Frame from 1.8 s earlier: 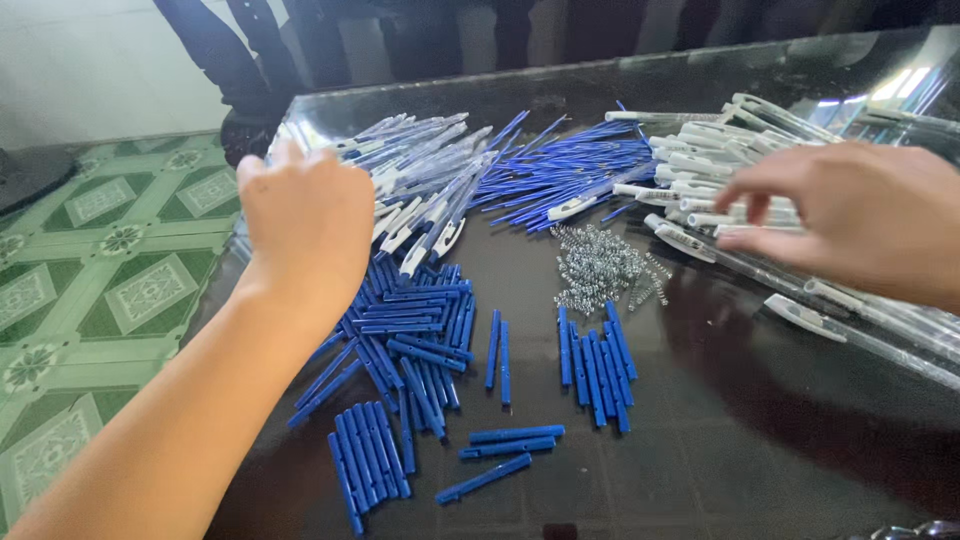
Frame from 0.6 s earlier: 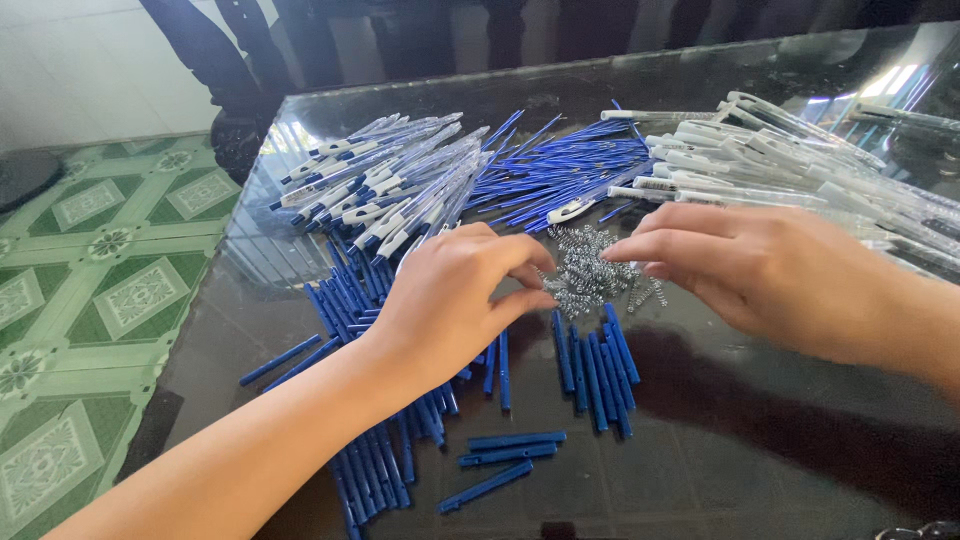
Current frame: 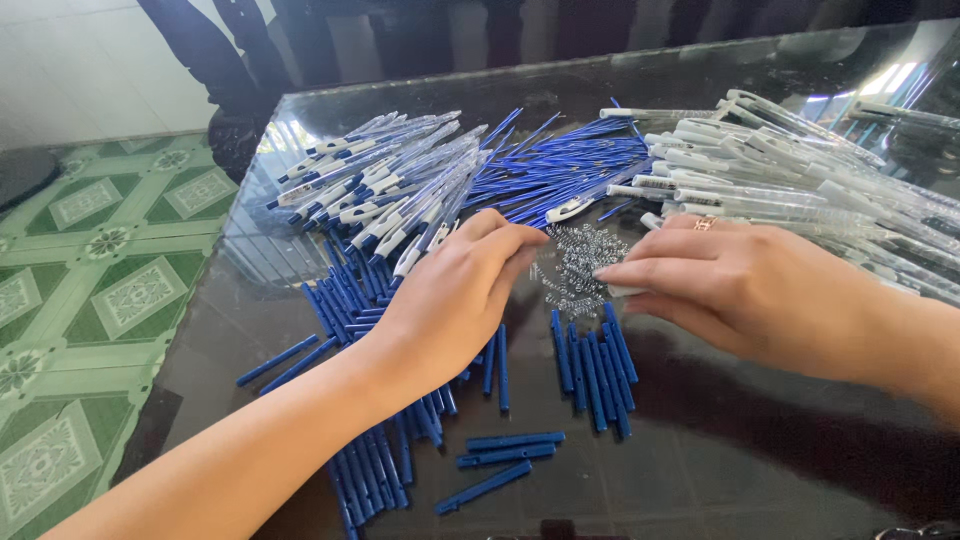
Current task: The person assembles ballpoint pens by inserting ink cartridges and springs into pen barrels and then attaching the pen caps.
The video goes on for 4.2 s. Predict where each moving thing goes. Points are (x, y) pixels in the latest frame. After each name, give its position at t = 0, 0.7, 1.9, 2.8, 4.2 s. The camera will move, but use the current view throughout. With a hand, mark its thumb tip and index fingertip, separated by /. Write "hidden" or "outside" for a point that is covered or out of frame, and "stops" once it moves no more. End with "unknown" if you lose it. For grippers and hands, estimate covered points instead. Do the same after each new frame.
clear pen barrel with white clip: (624, 288) (638, 263) (630, 283) (645, 266) (644, 259)
left hand: (526, 254)/(545, 241) (555, 281)/(562, 281) (575, 285)/(582, 283) (498, 255)/(508, 244) (432, 275)/(452, 254)
right hand: (635, 318)/(606, 273) (619, 291)/(603, 236) (617, 303)/(579, 249) (633, 293)/(595, 213) (634, 285)/(602, 241)

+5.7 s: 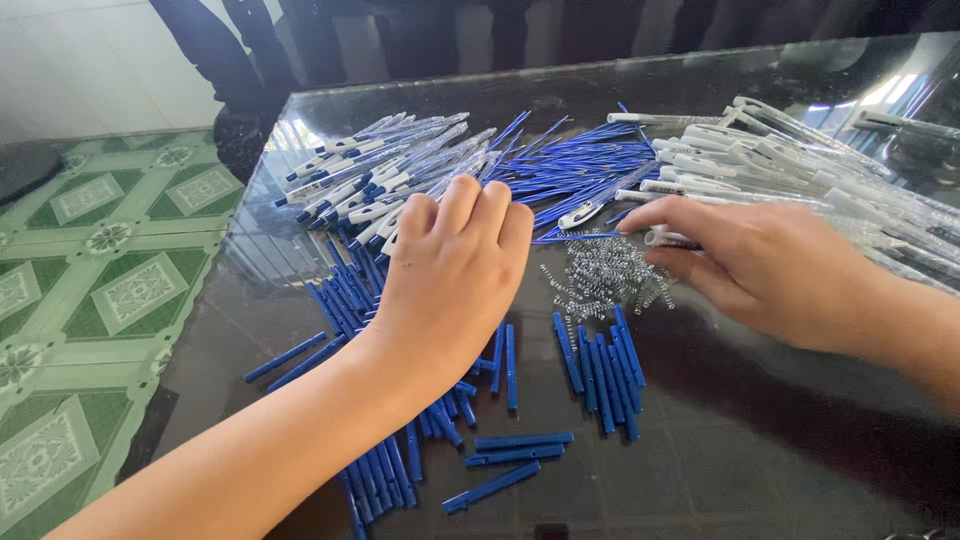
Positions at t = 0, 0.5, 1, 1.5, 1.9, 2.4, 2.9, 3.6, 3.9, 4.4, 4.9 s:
clear pen barrel with white clip: (670, 239) (648, 274) (672, 237) (679, 230) (667, 254) (666, 264) (643, 283) (640, 260) (633, 279) (630, 289) (534, 173)
thin blue ink cartridge: (582, 235) (607, 271) (613, 232) (619, 224) (609, 256) (608, 271) hidden hidden hidden hidden hidden
blue plastic pen plunger: hidden hidden hidden (539, 324) (540, 306) (555, 285) (607, 288) (574, 265) (575, 284) hidden hidden
left hand: (479, 236)/(496, 237) (547, 237)/(547, 271) (604, 392)/(587, 380) (556, 330)/(534, 307) (508, 319)/(504, 328) (535, 294)/(549, 284) (567, 304)/(594, 277) (564, 280)/(530, 284) (586, 286)/(540, 294) (597, 302)/(545, 305) (433, 199)/(463, 201)
right hand: (658, 260)/(632, 228) (641, 298)/(595, 245) (670, 259)/(638, 226) (677, 250)/(647, 221) (670, 271)/(641, 250) (677, 268)/(635, 258) (644, 310)/(602, 262) (656, 281)/(628, 218) (654, 304)/(621, 235) (655, 311)/(623, 254) (685, 254)/(677, 125)

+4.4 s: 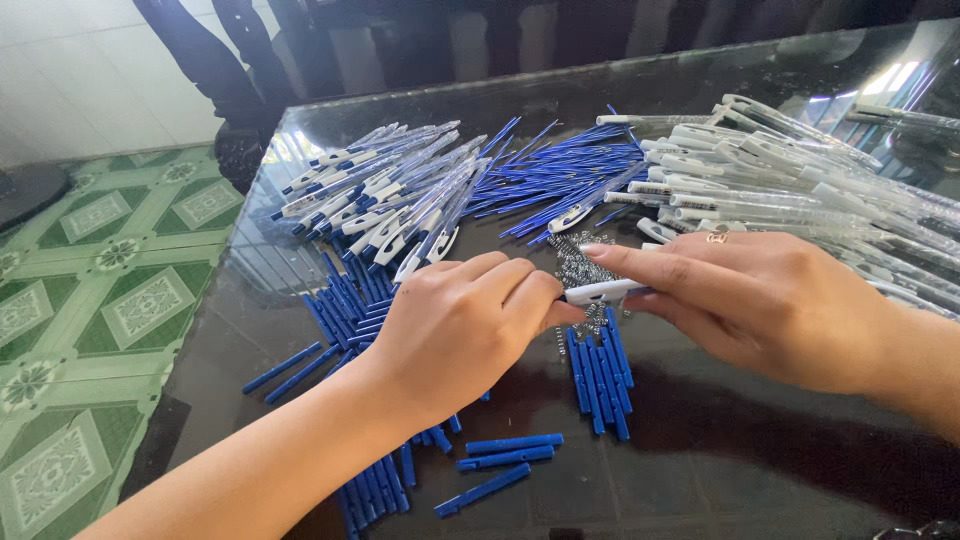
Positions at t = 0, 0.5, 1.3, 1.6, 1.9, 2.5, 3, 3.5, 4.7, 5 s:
clear pen barrel with white clip: (612, 291) (519, 179) hidden hidden hidden hidden hidden hidden hidden hidden
clear pen barrel with white clip: hidden (858, 345) (759, 294) (698, 238) (647, 275) (618, 294) (620, 291) (656, 306) (650, 245) (643, 235)
small metal spring: hidden hidden hidden hidden (539, 284) (589, 293) (584, 288) hidden hidden hidden
left hand: (582, 305)/(530, 310) (420, 208)/(449, 209) (481, 267)/(502, 262) (534, 296)/(547, 278) (519, 286)/(513, 295) (575, 299)/(579, 298) (566, 290)/(573, 285) (594, 309)/(574, 278) (431, 288)/(463, 264) (420, 295)/(453, 262)
right hand: (638, 312)/(603, 257) (668, 254)/(654, 128) (753, 300)/(783, 308) (705, 244)/(719, 247) (658, 285)/(645, 275) (636, 309)/(597, 290) (646, 300)/(598, 280) (627, 316)/(577, 289) (664, 251)/(612, 217) (659, 245)/(613, 220)

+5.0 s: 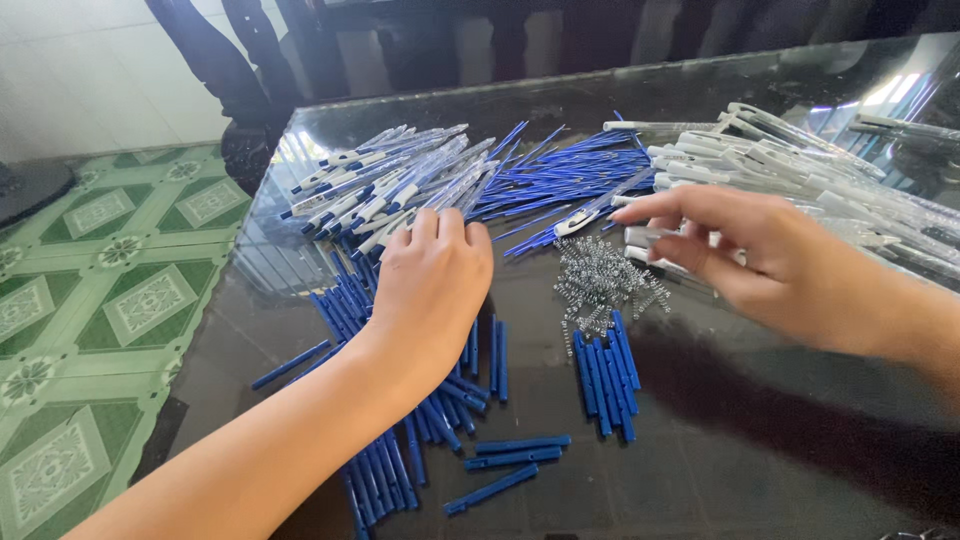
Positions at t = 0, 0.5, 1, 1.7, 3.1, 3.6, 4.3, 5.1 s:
clear pen barrel with white clip: (648, 239) (656, 234) (657, 238) (659, 241) (660, 236) (662, 264) (682, 225) (685, 224)
thin blue ink cartridge: (522, 228) (580, 237) (576, 239) (575, 238) (601, 228) (591, 274) (609, 232) (607, 232)
blue plastic pen plunger: hidden hidden hidden hidden (506, 332) (538, 355) (567, 245) (561, 236)
left hand: (425, 295)/(459, 263) (452, 280)/(489, 264) (458, 256)/(487, 252) (468, 242)/(485, 245) (535, 352)/(484, 314) (547, 367)/(525, 358) (569, 245)/(550, 238) (559, 240)/(547, 233)
right hand: (663, 249)/(618, 224) (662, 243)/(613, 225) (702, 246)/(612, 234) (703, 249)/(616, 235) (682, 244)/(625, 228) (698, 271)/(613, 271) (705, 227)/(635, 235) (700, 229)/(633, 231)

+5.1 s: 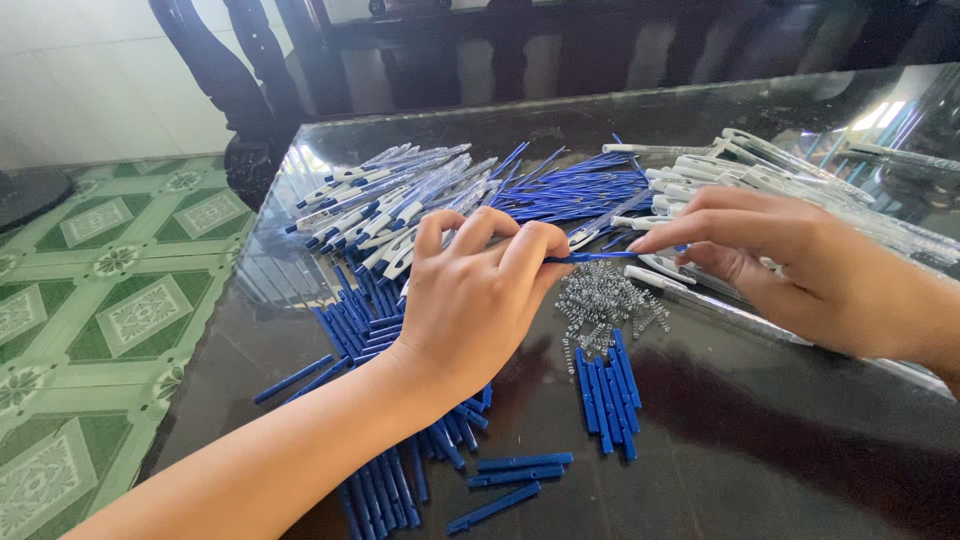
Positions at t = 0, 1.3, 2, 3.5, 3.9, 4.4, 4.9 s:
clear pen barrel with white clip: (687, 249) (651, 271) (668, 269) (682, 264) (672, 276) (674, 273) (670, 262)
thin blue ink cartridge: (612, 255) hidden hidden hidden (646, 279) (641, 272) (644, 256)
blue plastic pen plunger: (567, 258) (599, 280) (601, 278) (599, 288) (596, 290) (590, 279) (591, 267)
left hand: (565, 261)/(554, 254) (595, 307)/(578, 282) (595, 299)/(570, 288) (578, 304)/(568, 296) (570, 303)/(561, 297) (563, 290)/(550, 296) (563, 282)/(552, 282)
right hand: (702, 254)/(637, 254) (677, 285)/(632, 241) (682, 292)/(660, 244) (707, 259)/(670, 248) (740, 257)/(658, 266) (735, 273)/(654, 257) (738, 268)/(663, 245)

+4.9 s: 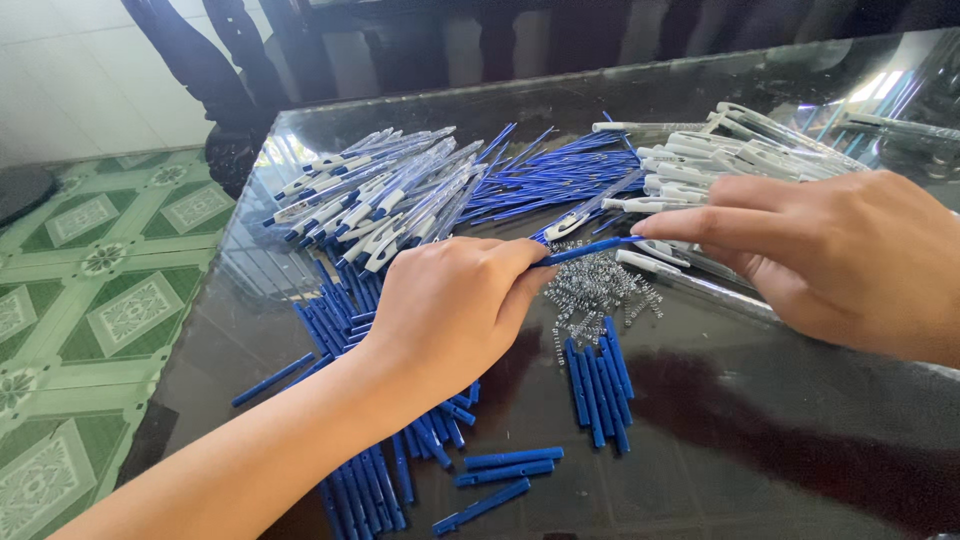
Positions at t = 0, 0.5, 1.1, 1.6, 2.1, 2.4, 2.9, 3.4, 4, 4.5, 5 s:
clear pen barrel with white clip: (660, 245) (659, 273) (638, 280) (403, 181) hidden hidden hidden hidden hidden hidden hidden
blue plastic pen plunger: (578, 252) (597, 281) hidden hidden hidden hidden hidden hidden hidden hidden hidden
clear pen barrel with white clip: (702, 287) (702, 287) (702, 287) (702, 287) (689, 252) (684, 251) (676, 268) (669, 277) (665, 274) (637, 256) (635, 272)
small metal spring: hidden hidden hidden hidden hidden (556, 336) (571, 311) (575, 288) (578, 279) hidden hidden
left hand: (549, 269)/(538, 269) (567, 294)/(554, 285) (562, 274)/(555, 299) (318, 254)/(339, 248) (542, 340)/(559, 318) (551, 347)/(557, 338) (555, 312)/(546, 311) (553, 290)/(552, 293) (566, 283)/(564, 279) (552, 248)/(550, 244) (484, 262)/(474, 263)
right hand: (731, 248)/(653, 227) (681, 296)/(630, 236) (663, 328)/(609, 231) (689, 313)/(700, 283) (704, 283)/(683, 254) (714, 267)/(686, 262) (706, 288)/(674, 276) (666, 300)/(664, 297) (659, 299)/(649, 288) (657, 259)/(620, 274) (670, 273)/(624, 268)

